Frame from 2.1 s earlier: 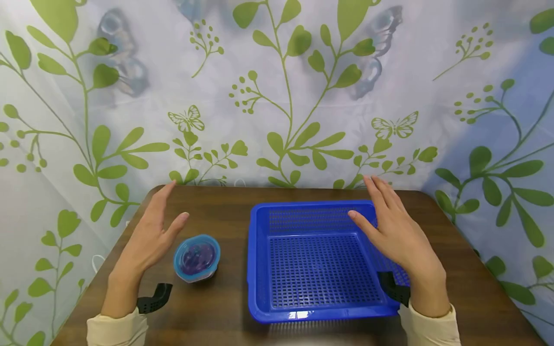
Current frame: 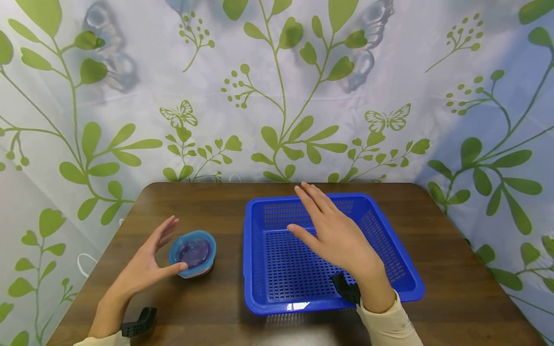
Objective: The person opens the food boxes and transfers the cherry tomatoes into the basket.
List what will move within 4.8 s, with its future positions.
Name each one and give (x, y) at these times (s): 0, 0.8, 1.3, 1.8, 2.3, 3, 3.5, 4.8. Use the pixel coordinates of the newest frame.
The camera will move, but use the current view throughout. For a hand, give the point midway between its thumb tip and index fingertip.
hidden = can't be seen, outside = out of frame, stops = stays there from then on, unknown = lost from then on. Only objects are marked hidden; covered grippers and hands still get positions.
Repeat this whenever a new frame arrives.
left hand: (183, 242) (191, 251) (195, 253) (196, 254) (195, 253) stops
right hand: (297, 208) (274, 217) (262, 224) (239, 238) (214, 253) (186, 263) (182, 265) (201, 268)

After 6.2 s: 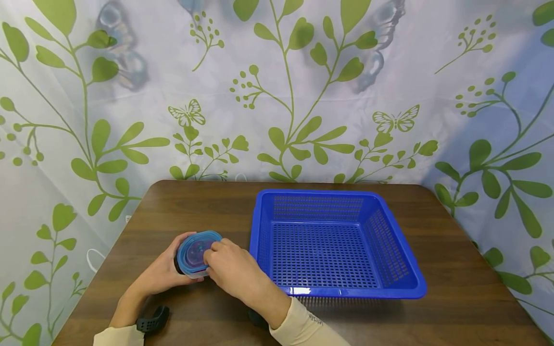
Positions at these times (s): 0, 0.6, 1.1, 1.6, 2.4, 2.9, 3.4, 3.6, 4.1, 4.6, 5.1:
translucent blue plastic lid: (198, 252) (196, 245) (196, 240) (196, 237) (193, 237) (185, 244) (186, 250) (184, 257) (179, 273) (176, 296) (179, 315)
right hand: (210, 270) (207, 257) (210, 248) (210, 244) (209, 246) (204, 254) (204, 261) (203, 268) (200, 287) (197, 311) (201, 327)

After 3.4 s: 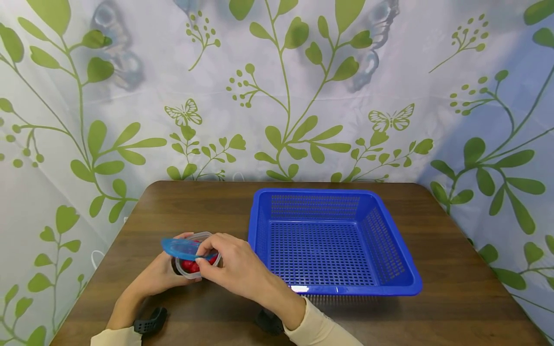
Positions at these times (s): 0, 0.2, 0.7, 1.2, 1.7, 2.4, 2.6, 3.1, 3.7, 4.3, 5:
translucent blue plastic lid: (183, 250) (182, 256) (177, 273) (174, 295) (178, 314) (189, 317) (189, 320) (191, 320) stops
right hand: (202, 260) (201, 267) (198, 286) (195, 310) (199, 326) (208, 329) (209, 335) (212, 339) (203, 337) (192, 336) (182, 305)

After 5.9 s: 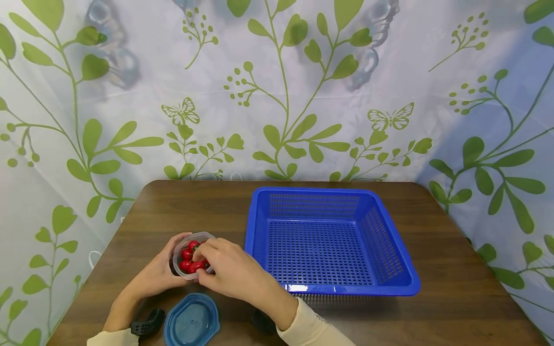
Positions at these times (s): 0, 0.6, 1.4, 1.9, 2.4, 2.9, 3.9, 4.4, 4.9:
red cherry tomato: (209, 256) (209, 256) hidden hidden hidden hidden hidden (206, 247) (211, 243)
right hand: (200, 268) (207, 259) (214, 256) (212, 257) (208, 258) (207, 258) (204, 254) (207, 248) (213, 243)

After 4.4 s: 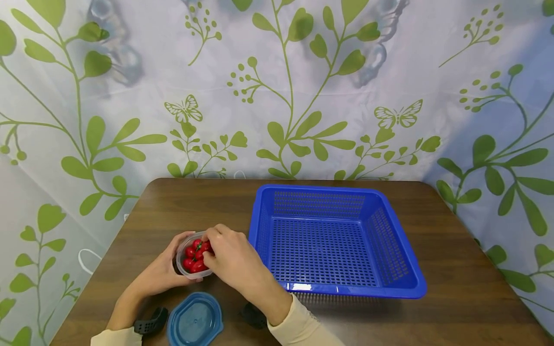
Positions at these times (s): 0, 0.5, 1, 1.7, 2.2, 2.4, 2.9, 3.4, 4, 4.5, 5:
red cherry tomato: (209, 246) (214, 243) (225, 238) (241, 231) (251, 226) (258, 225) (272, 219) (286, 219) (305, 221) (318, 223) (319, 258)
right hand: (209, 248) (215, 243) (226, 238) (243, 232) (255, 225) (261, 222) (277, 217) (290, 216) (310, 216) (320, 217) (322, 217)

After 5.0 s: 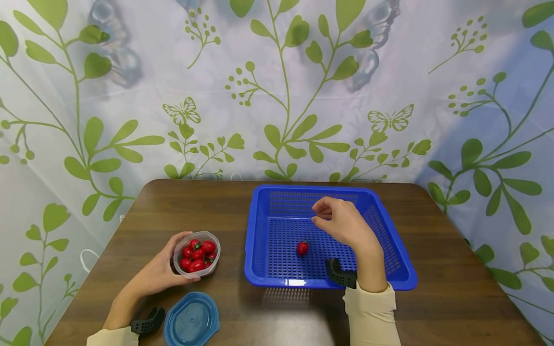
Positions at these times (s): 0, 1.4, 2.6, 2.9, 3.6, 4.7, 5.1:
right hand: (317, 216) (284, 218) (247, 231) (238, 235) (220, 246) (203, 261) (199, 257)

